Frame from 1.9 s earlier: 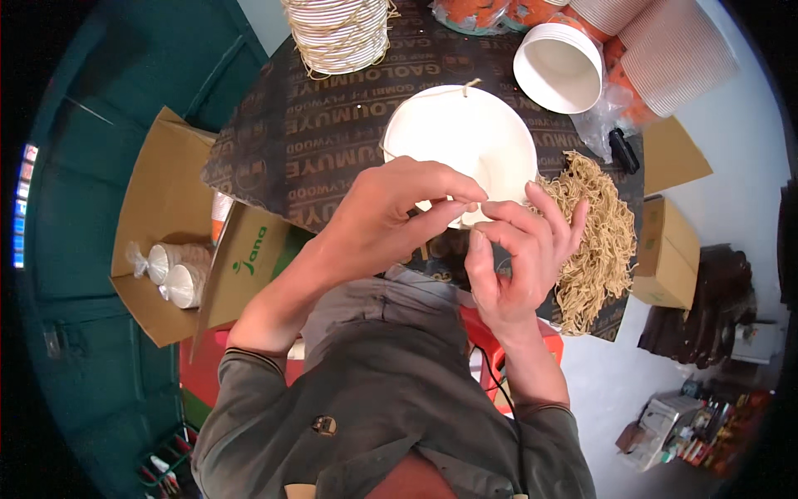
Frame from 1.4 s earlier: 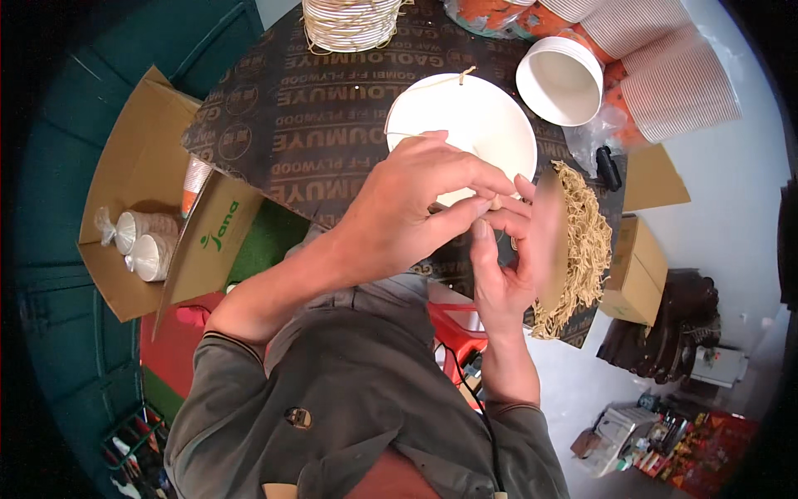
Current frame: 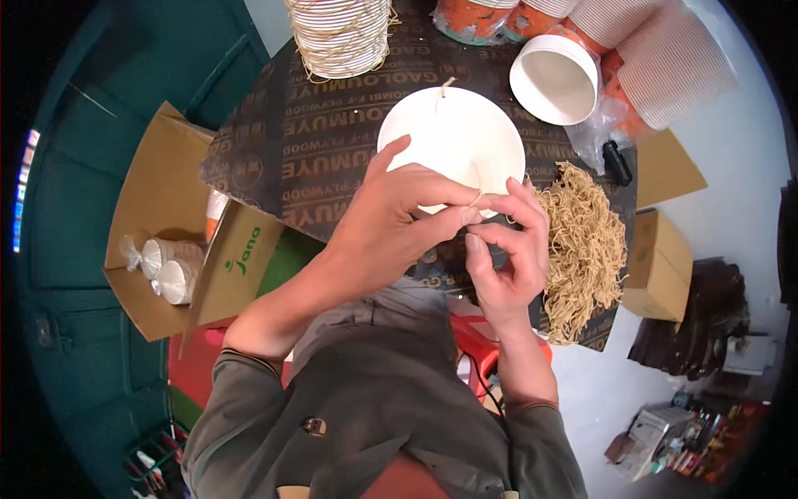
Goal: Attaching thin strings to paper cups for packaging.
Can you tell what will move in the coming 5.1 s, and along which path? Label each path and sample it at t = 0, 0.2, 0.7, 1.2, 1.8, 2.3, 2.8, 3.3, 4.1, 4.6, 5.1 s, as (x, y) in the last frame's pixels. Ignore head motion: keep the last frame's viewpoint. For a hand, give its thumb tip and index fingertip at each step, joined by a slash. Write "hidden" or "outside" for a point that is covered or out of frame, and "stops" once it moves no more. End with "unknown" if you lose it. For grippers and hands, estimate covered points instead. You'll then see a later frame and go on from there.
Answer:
orange Halloween paper cup: (453, 148) (461, 143) (464, 149) (463, 154) (457, 157) (459, 157) (463, 157) (465, 161) (468, 161) (406, 159) outside
thin tan string: (479, 196) (477, 187) (456, 139) (455, 141) (450, 153) (454, 138) (457, 168) (458, 182) (488, 180) (457, 181) (424, 62)
left hand: (462, 217)/(479, 205) (470, 205)/(479, 197) (464, 225)/(479, 202) (456, 233)/(486, 195) (458, 230)/(486, 190) (461, 223)/(486, 186) (456, 228)/(476, 201) (449, 232)/(457, 223) (456, 236)/(470, 224) (399, 192)/(412, 178) outside
right hand: (466, 237)/(475, 230) (469, 237)/(479, 230) (470, 232)/(481, 224) (475, 227)/(486, 218) (479, 226)/(489, 225) (476, 226)/(484, 215) (481, 229)/(483, 220) (478, 221)/(482, 217) (500, 231)/(512, 221) (478, 211)/(499, 141) (419, 124)/(476, 16)

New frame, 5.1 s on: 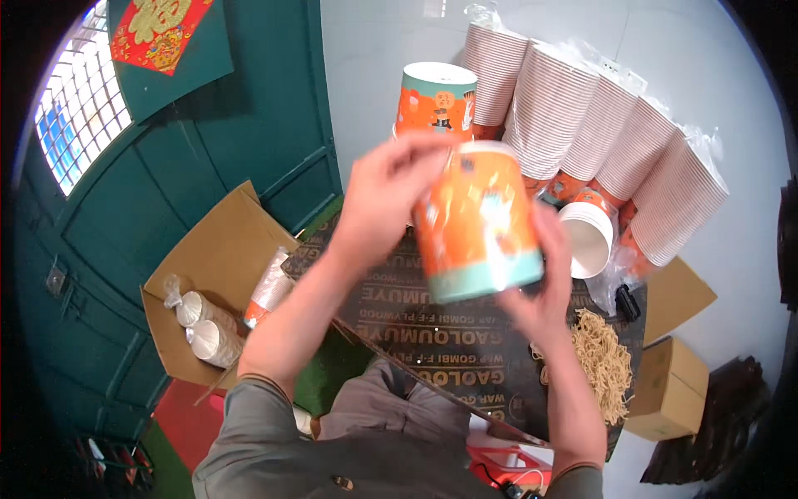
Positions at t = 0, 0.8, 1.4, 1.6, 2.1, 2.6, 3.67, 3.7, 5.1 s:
orange Halloween paper cup: (478, 225) (424, 83) (432, 126) stops
orange Halloween paper cup: (585, 243) (585, 243) (585, 243) (578, 245) (574, 248) (488, 312) (445, 305) (444, 305) (466, 318)
thin tan string: (490, 234) (466, 126) hidden hidden hidden hidden hidden hidden hidden
left hand: (441, 160)/(449, 145) (420, 35)/(425, 46) (373, 81)/(383, 83) (371, 175)/(383, 174) (425, 309)/(430, 301) (451, 286)/(457, 258) (380, 291)/(397, 268) (379, 288)/(394, 267) (403, 278)/(427, 271)
right hand: (485, 281)/(531, 213) (463, 40)/(470, 46) (518, 172)/(533, 145) (603, 242)/(605, 226) (606, 232)/(607, 228) (531, 281)/(532, 276) (471, 356)/(502, 305) (461, 360)/(499, 302) (486, 318)/(514, 281)

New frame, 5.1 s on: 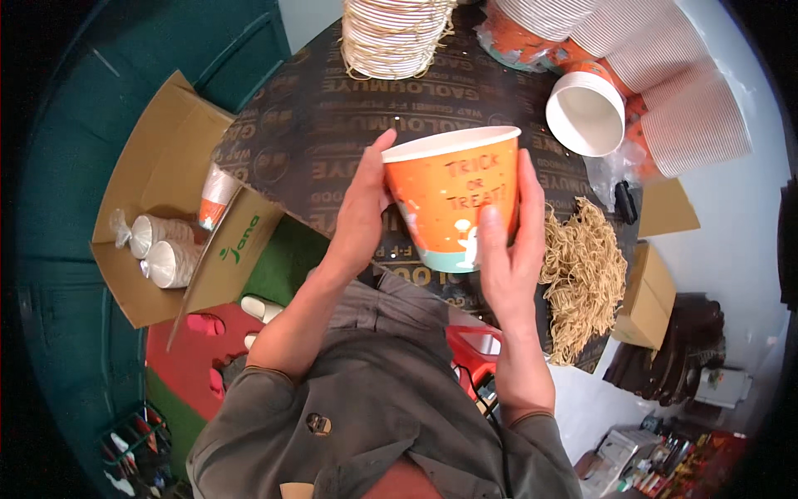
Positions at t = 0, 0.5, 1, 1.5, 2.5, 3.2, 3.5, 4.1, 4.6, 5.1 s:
orange Halloween paper cup: (454, 200) (479, 207) (466, 211) (456, 259) (460, 205) (456, 169) (473, 180) (475, 216) (466, 214) (458, 228)
left hand: (367, 148)/(397, 136) (411, 176)/(421, 135) (415, 178)/(431, 158) (443, 207)/(448, 190) (452, 211)/(458, 195) (483, 224)/(488, 200) (474, 214)/(486, 189) (445, 293)/(463, 283) (426, 284)/(449, 274) (451, 162)/(459, 133)
right hand: (485, 206)/(521, 157) (550, 191)/(522, 167) (531, 193)/(535, 165) (487, 201)/(487, 182) (472, 220)/(506, 190) (489, 211)/(504, 194) (560, 196)/(553, 195) (501, 162)/(491, 135) (497, 163)/(498, 160) (492, 175)/(491, 168)

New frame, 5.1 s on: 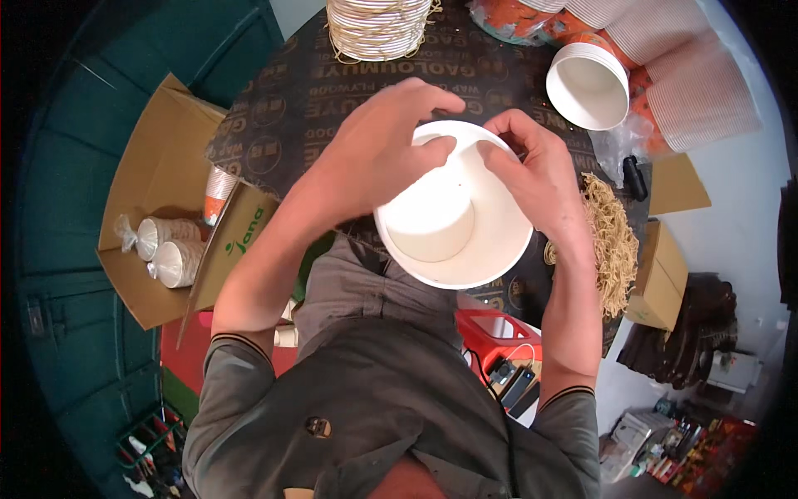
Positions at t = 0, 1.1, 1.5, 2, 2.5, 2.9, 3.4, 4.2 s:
orange Halloween paper cup: (454, 207) (451, 203) (440, 201) (461, 173) (460, 161) stops
thin tan string: hidden hidden hidden hidden (633, 215) (712, 213) (567, 272) (512, 261)
left hand: (441, 139)/(448, 108) (454, 138)/(462, 139) (441, 132)/(446, 134) (442, 107)/(441, 99) (379, 82)/(385, 72) (451, 184)/(489, 155) (548, 285)/(559, 261) (471, 287)/(471, 280)
right hand: (487, 150)/(487, 144) (474, 147)/(480, 145) (462, 146)/(470, 132) (633, 195)/(634, 209) (640, 201)/(634, 204) (759, 203)/(745, 193) (579, 264)/(578, 260) (521, 285)/(533, 245)

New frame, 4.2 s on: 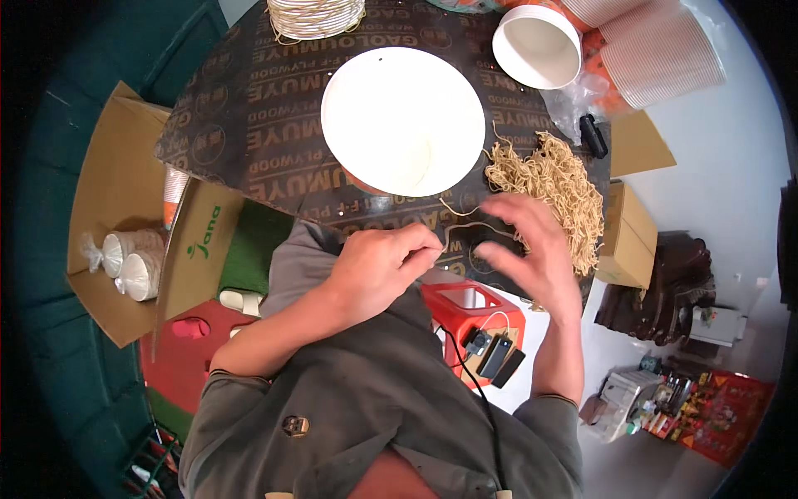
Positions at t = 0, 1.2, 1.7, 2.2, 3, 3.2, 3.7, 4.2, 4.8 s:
orange Halloween paper cup: (403, 125) (403, 125) (403, 125) (407, 124) (411, 126) (417, 126) (400, 130) (444, 133) (444, 133)
thin tan string: (471, 226) (495, 229) (479, 237) (478, 223) (470, 218) (470, 217) (469, 219) (466, 190) (473, 205)
left hand: (431, 256)/(430, 249) (427, 267)/(426, 266) (395, 240)/(409, 208) (425, 191)/(439, 170) (429, 185)/(440, 159) (437, 184)/(442, 157) (440, 169)/(433, 166) (468, 144)/(459, 143) (488, 173)/(504, 145)
right hand: (483, 249)/(491, 207) (445, 268)/(447, 260) (459, 228)/(466, 224) (448, 193)/(459, 189) (447, 180)/(461, 177) (448, 182)/(460, 177) (450, 188)/(461, 185) (480, 189)/(485, 170) (491, 167)/(491, 162)

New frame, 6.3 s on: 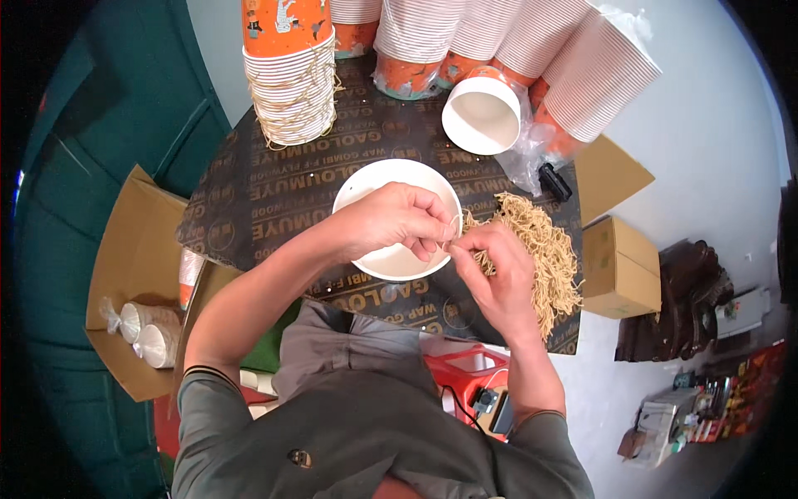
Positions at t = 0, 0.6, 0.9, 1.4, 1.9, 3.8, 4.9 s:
thin tan string: (446, 243) (452, 228) (449, 234) (446, 238) (426, 157) (461, 229) (466, 238)
left hand: (446, 234)/(447, 236) (450, 239)/(451, 228) (440, 239)/(447, 226) (436, 233)/(448, 218) (439, 243)/(438, 222) (454, 234)/(461, 213) (462, 244)/(466, 219)
right hand: (454, 252)/(465, 248) (454, 242)/(463, 240) (448, 246)/(453, 244) (459, 227)/(448, 205) (448, 116)/(430, 90) (466, 237)/(458, 232) (471, 244)/(465, 239)

